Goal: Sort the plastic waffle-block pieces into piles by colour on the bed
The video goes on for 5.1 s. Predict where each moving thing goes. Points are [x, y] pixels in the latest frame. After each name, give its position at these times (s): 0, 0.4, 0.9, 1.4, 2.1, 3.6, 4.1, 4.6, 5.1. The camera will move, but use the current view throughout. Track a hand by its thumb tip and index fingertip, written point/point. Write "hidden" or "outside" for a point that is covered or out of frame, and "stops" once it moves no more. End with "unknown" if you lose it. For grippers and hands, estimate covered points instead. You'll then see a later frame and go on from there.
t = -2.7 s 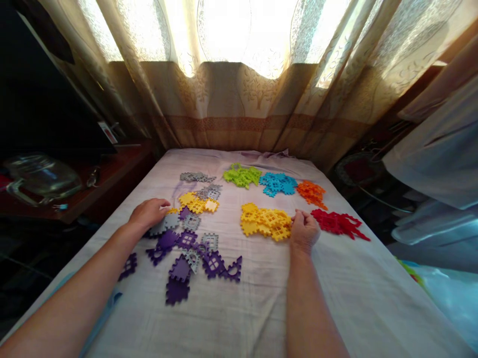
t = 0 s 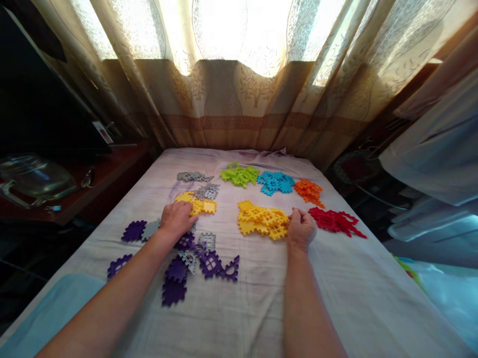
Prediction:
yellow waffle piece: [195, 207] [194, 202] [252, 210] hidden hidden hidden hidden hidden hidden
yellow square waffle piece: [209, 207] [209, 207] [209, 207] [212, 207] [241, 210] hidden hidden hidden hidden
yellow square waffle piece: hidden hidden [199, 205] [199, 205] [199, 205] [220, 203] [235, 210] stops
left hand: [196, 215]/[191, 212] [190, 204]/[190, 207] [253, 214]/[253, 212] [213, 215]/[212, 206] [232, 202]/[235, 209] [223, 208]/[221, 198] [236, 214]/[233, 203] [203, 211]/[203, 205] [206, 217]/[206, 210]

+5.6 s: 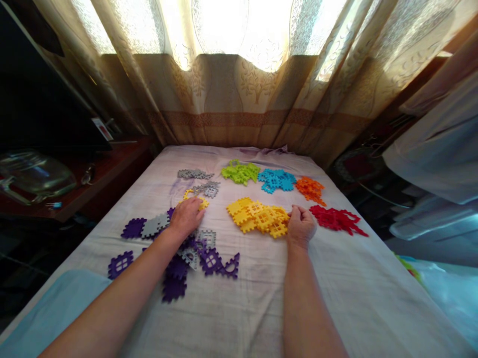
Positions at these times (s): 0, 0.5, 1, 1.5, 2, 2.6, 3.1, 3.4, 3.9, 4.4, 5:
yellow square waffle piece: [201, 204] [203, 204] [207, 206] [245, 205] hidden hidden hidden hidden hidden hidden hidden
yellow open-frame waffle piece: [188, 195] [188, 195] [188, 195] [188, 195] [191, 196] [193, 198] [213, 204] [242, 207] hidden hidden hidden
yellow square waffle piece: [185, 206] [185, 206] [185, 206] [185, 206] [185, 206] [185, 206] [185, 206] [185, 206] [188, 207] [190, 209] [245, 206]
left hand: [203, 211]/[203, 205] [204, 209]/[201, 204] [208, 210]/[206, 201] [247, 211]/[243, 198] [203, 202]/[202, 193] [194, 201]/[192, 202] [212, 208]/[212, 210] [242, 213]/[241, 211] [206, 211]/[206, 205] [192, 211]/[186, 204] [249, 213]/[239, 194]

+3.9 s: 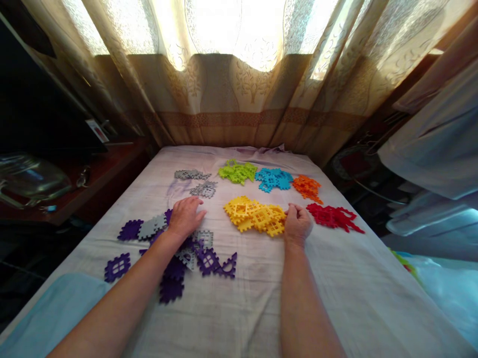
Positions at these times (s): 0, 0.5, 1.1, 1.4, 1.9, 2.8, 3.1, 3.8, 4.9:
yellow square waffle piece: [184, 209] [186, 209] [240, 206] hidden hidden hidden hidden hidden hidden
pile of yellow waffle pieces: [256, 216] [256, 216] [256, 216] [260, 215] [275, 211] [282, 209] stops
left hand: [202, 211]/[202, 205] [189, 212]/[183, 204] [246, 212]/[236, 194] [249, 225]/[236, 197] [275, 223]/[262, 194] [276, 232]/[267, 201] [285, 224]/[270, 195] [275, 201]/[270, 193] [274, 195]/[270, 199]
right hand: [292, 204]/[287, 207] [292, 204]/[287, 207] [294, 205]/[289, 207] [293, 204]/[288, 203] [300, 205]/[290, 202] [312, 207]/[303, 203] [317, 209]/[306, 204] [312, 208]/[302, 202] [311, 207]/[301, 202]

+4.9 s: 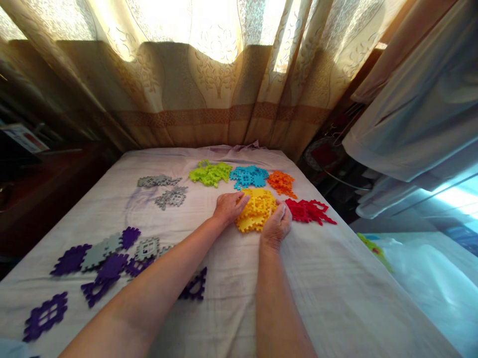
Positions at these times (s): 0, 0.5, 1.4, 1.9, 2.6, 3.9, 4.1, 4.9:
pile of purple and grey waffle pieces: [133, 265] [133, 265] [132, 280] [132, 263] [128, 248] [133, 249] [127, 249] [121, 256]
bunch of grey waffle pieces: [164, 189] [164, 189] [164, 189] [164, 189] [164, 189] [162, 213] [145, 219] hidden
purple triangular waffle piece: [196, 286] [196, 286] [200, 282] [183, 251] [183, 251] [183, 251] [183, 251] [180, 267]
left hand: [247, 197]/[245, 200] [249, 231]/[244, 203] [198, 300]/[206, 273] [133, 276]/[124, 248] [82, 260]/[88, 244] [59, 262]/[70, 249] stops
right hand: [283, 206]/[275, 201] [280, 205]/[272, 200] [275, 210]/[268, 202] [168, 279]/[176, 249] [154, 228]/[156, 214] [162, 198]/[171, 192] [144, 214]/[148, 208] [182, 265]/[187, 254]

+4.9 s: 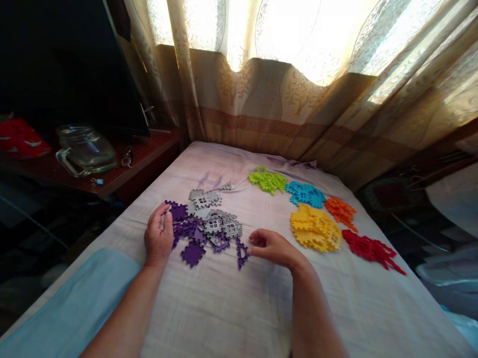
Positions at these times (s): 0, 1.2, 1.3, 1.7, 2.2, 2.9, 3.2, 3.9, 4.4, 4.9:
purple triangular waffle piece: [242, 253] [263, 229] [263, 230] [265, 229] [265, 229] hidden hidden hidden hidden hidden
purple square window piece: [220, 242] [220, 242] [220, 242] [220, 242] [217, 252] [253, 230] [263, 227] [267, 228] stops
right hand: [248, 252]/[248, 244] [264, 228]/[263, 224] [266, 228]/[265, 223] [235, 246]/[229, 245] [225, 262]/[220, 257] [259, 227]/[256, 232] [271, 223]/[269, 222] [246, 236]/[235, 236] [224, 238]/[226, 223] [223, 239]/[221, 232]

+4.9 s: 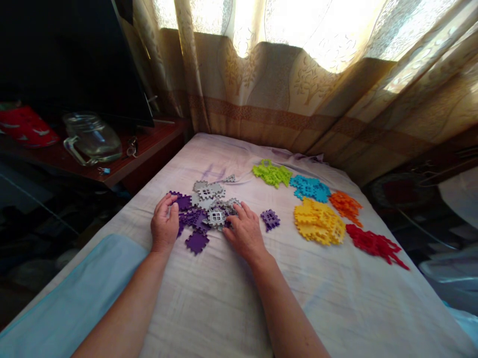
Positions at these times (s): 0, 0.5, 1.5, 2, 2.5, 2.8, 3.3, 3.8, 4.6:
small purple waffle piece: [227, 223] [229, 224] [269, 216] [270, 216] [270, 216] [270, 216] [270, 216] [270, 216] hidden
solid purple square waffle piece: hidden [203, 220] [203, 220] [203, 220] [203, 220] [203, 222] [205, 223] [208, 219] [267, 215]
right hand: [226, 229]/[225, 223] [226, 232]/[226, 223] [269, 222]/[272, 218] [238, 222]/[233, 214] [230, 227]/[226, 219] [207, 235]/[207, 223] [202, 240]/[202, 235] [208, 228]/[205, 228] [278, 210]/[274, 209]

